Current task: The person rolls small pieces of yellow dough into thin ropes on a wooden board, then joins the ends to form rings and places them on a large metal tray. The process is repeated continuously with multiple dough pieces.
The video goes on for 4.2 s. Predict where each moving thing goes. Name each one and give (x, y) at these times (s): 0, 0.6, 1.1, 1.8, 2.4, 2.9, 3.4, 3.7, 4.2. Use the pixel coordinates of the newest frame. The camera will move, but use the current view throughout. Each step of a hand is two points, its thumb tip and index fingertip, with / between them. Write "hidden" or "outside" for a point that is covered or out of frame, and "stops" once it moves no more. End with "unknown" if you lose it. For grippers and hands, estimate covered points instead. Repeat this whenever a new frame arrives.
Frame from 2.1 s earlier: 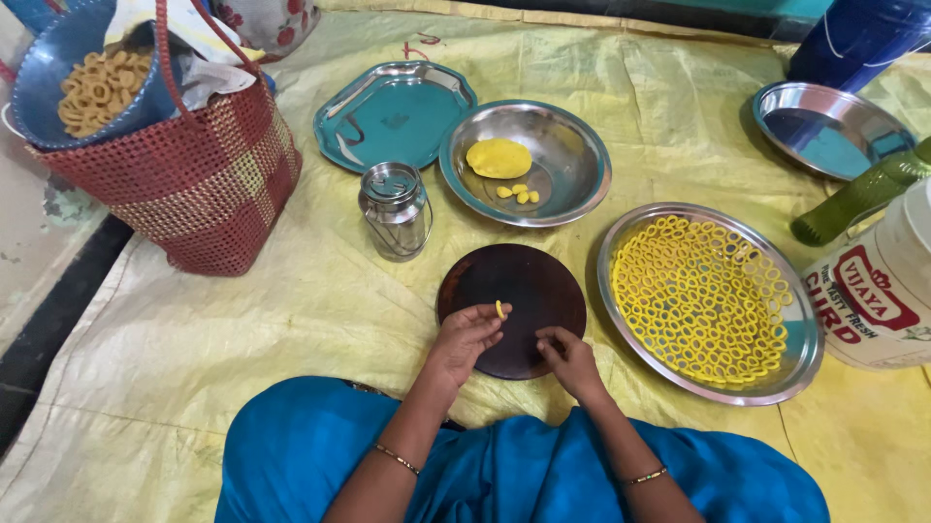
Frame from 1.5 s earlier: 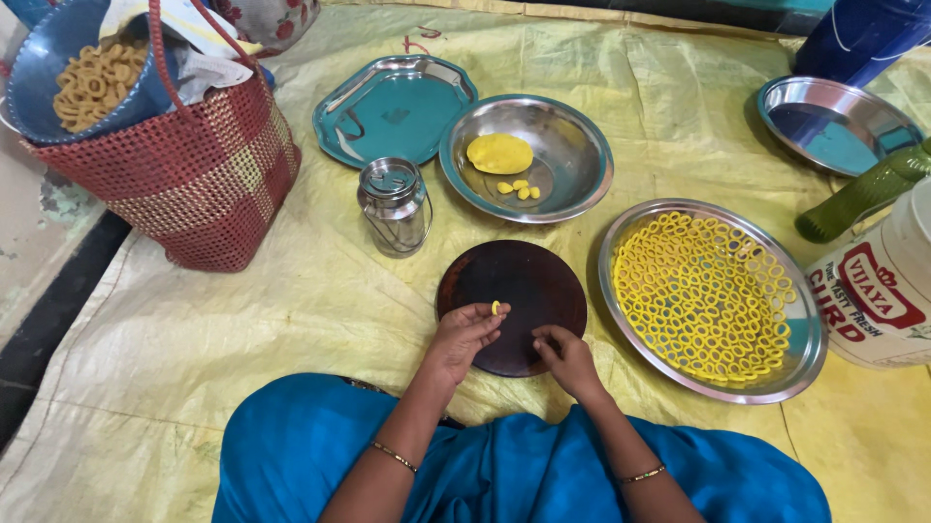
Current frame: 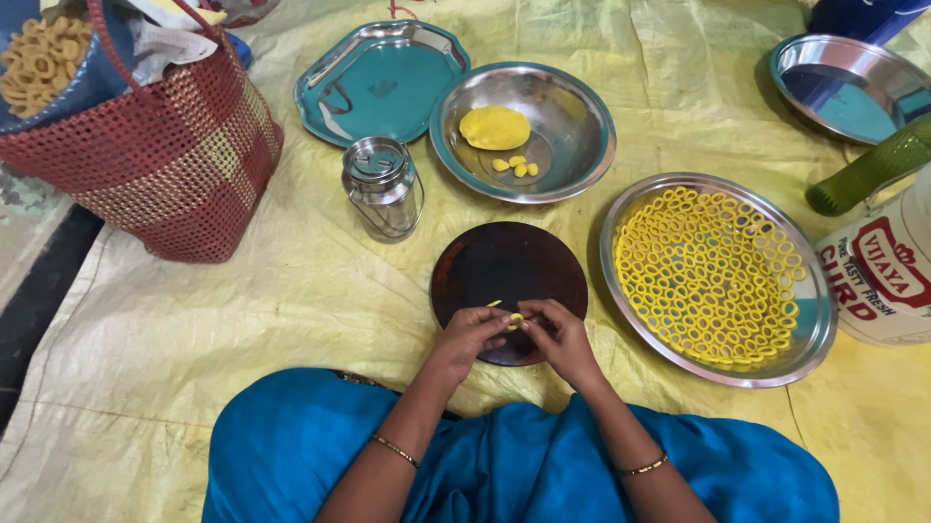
yellow dough ring: (515, 320) (570, 277) (791, 259) (801, 293) (798, 296) (793, 296) (792, 300) (792, 299) hidden
left hand: (506, 318)/(513, 320) (498, 320)/(501, 309) (490, 303)/(486, 279) (507, 300)/(511, 291) (513, 305)/(516, 295) (513, 307)/(517, 297) (511, 306)/(515, 296) (510, 306)/(514, 296) (463, 276)/(467, 271)
right hand: (524, 326)/(521, 308) (583, 278)/(584, 272) (794, 260)/(798, 256) (810, 291)/(818, 286) (811, 291)/(814, 290) (796, 298)/(810, 294) (812, 299)/(822, 297) (803, 297)/(815, 298) (820, 295)/(824, 292)

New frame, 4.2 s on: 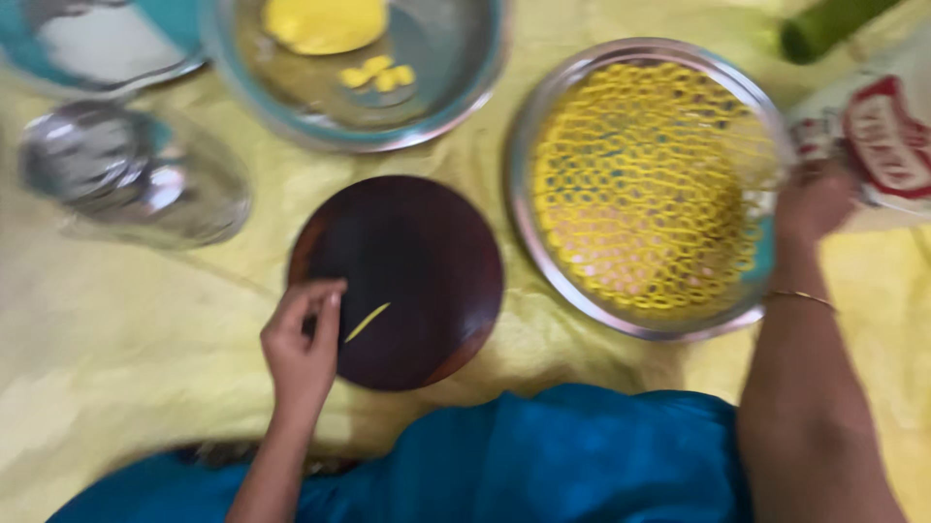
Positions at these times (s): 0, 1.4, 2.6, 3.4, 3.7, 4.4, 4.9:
thin yellow dough strand: (367, 323) hidden hidden hidden (384, 340) (414, 303) (419, 301)
left hand: (330, 298)/(336, 286) (464, 315)/(436, 254) (484, 371)/(468, 301) (478, 275)/(459, 213) (482, 391)/(473, 320) (415, 294)/(411, 273) (403, 306)/(406, 297)
right hand: (811, 170)/(816, 164) (539, 268)/(543, 255) (509, 275)/(517, 255) (510, 274)/(516, 257) (503, 280)/(509, 264) (502, 276)/(509, 259) (471, 298)/(472, 279)

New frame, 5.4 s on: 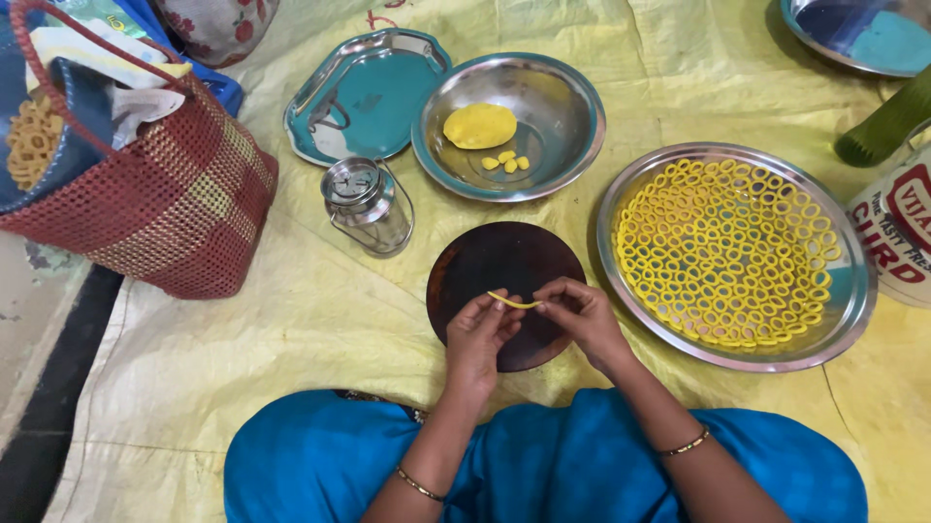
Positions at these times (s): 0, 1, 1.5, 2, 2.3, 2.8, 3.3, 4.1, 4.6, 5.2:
thin yellow dough strand: (515, 304) (521, 315) (518, 312) (523, 309) (518, 312) (515, 332) (519, 322) (514, 321) (513, 307) (505, 301)
left hand: (501, 302)/(504, 293) (510, 312)/(507, 307) (506, 308)/(512, 304) (516, 313)/(518, 306) (513, 311)/(513, 303) (513, 320)/(518, 324) (511, 313)/(518, 319) (495, 305)/(514, 311) (491, 302)/(510, 305) (507, 313)/(507, 302)
right hand: (541, 307)/(538, 299) (535, 311)/(538, 292) (533, 317)/(528, 307) (529, 317)/(525, 297) (528, 313)/(524, 301) (523, 327)/(516, 304) (535, 319)/(525, 300) (537, 311)/(531, 299) stops

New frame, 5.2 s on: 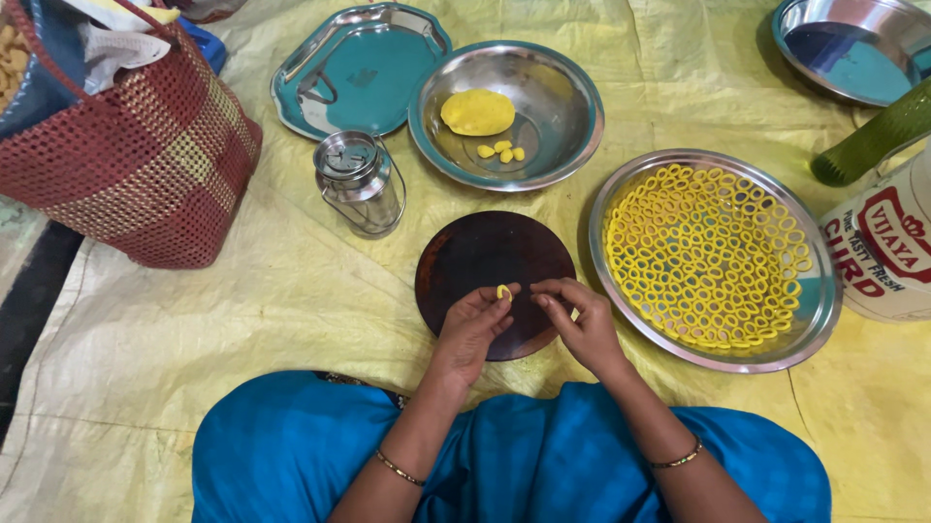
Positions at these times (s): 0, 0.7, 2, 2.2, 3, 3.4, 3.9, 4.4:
thin yellow dough strand: (503, 292) (500, 297) (532, 298) (536, 292) (527, 287) (523, 284) (529, 274) (538, 281)
left hand: (505, 304)/(504, 293) (499, 301)/(498, 299) (496, 295)/(523, 298) (497, 294)/(535, 297) (524, 311)/(527, 291) (512, 303)/(524, 290) (458, 284)/(529, 279) (469, 288)/(544, 284)
right hand: (542, 300)/(537, 290) (546, 293)/(545, 283) (546, 300)/(546, 286) (541, 301)/(544, 285) (560, 300)/(547, 256) (552, 311)/(533, 264) (544, 309)/(573, 253) (550, 306)/(559, 255)

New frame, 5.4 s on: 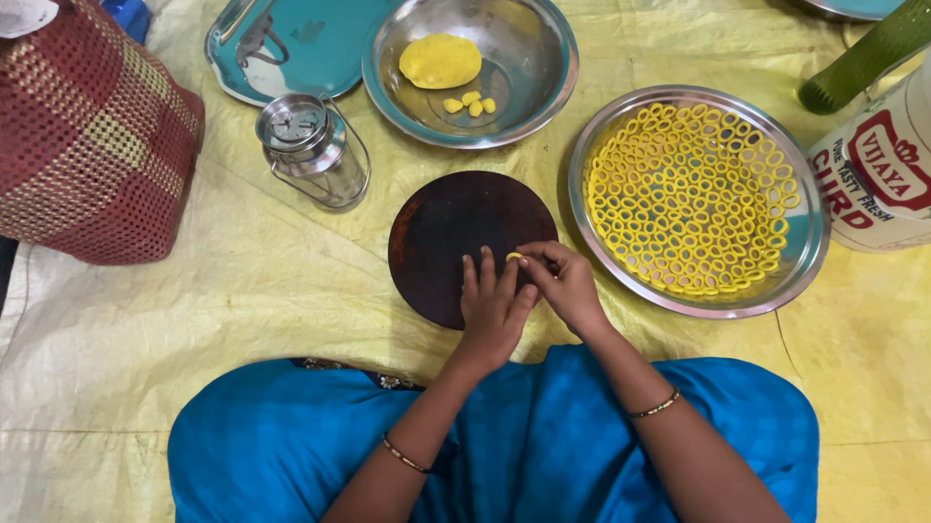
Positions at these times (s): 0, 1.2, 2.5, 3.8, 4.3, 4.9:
thin yellow dough strand: (515, 257) hidden (805, 227) (794, 224) (834, 233) hidden
large steel tray of dough rings: (698, 202) (698, 202) (698, 202) (698, 202) (698, 202) (674, 204)
left hand: (531, 291)/(511, 259) (492, 280)/(489, 260) (497, 277)/(495, 260) (489, 276)/(494, 268) (486, 270)/(490, 261) (480, 269)/(482, 258)
right hand: (524, 262)/(521, 252) (795, 189)/(797, 192) (818, 225)/(820, 223) (817, 219)/(817, 219) (824, 232)/(839, 222) (762, 287)/(785, 315)

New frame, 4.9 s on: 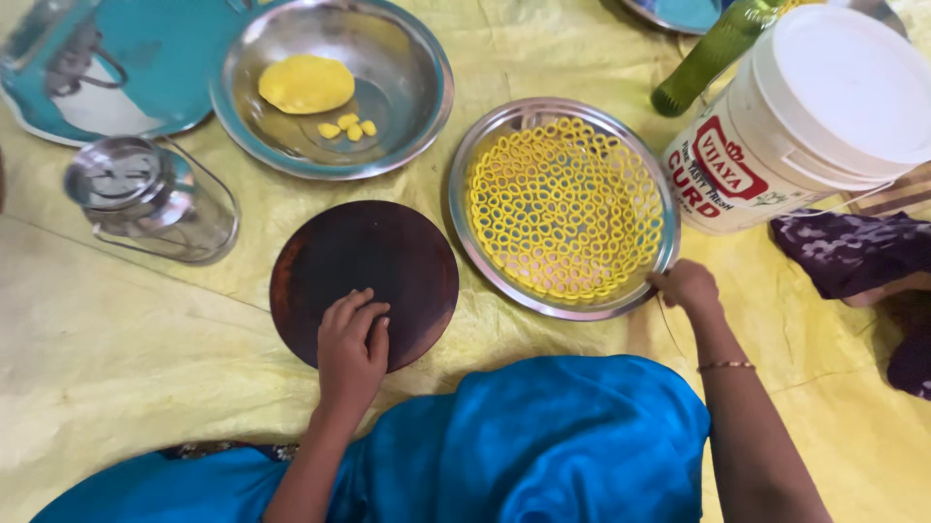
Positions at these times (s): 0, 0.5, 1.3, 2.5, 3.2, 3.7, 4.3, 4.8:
steel bowl with dough lump: (332, 86) (332, 86) (332, 86) (332, 86) (332, 86) (332, 86) (364, 77) (359, 80)
small yellow dough piece: (348, 121) (348, 121) (348, 121) hidden (384, 261) (388, 302) (388, 302) hidden
left hand: (382, 318)/(383, 306) (363, 336)/(365, 328) (379, 267)/(364, 281) (369, 156)/(375, 152) (390, 264)/(381, 251) (361, 259)/(339, 241) (362, 165)/(335, 164) (439, 339)/(407, 287)
right hand: (645, 277)/(666, 299) (574, 271)/(579, 267) (380, 340)/(383, 308) (385, 340)/(389, 309) (393, 318)/(399, 301) (432, 302)/(443, 278) (430, 301)/(446, 281) (454, 294)/(449, 279)

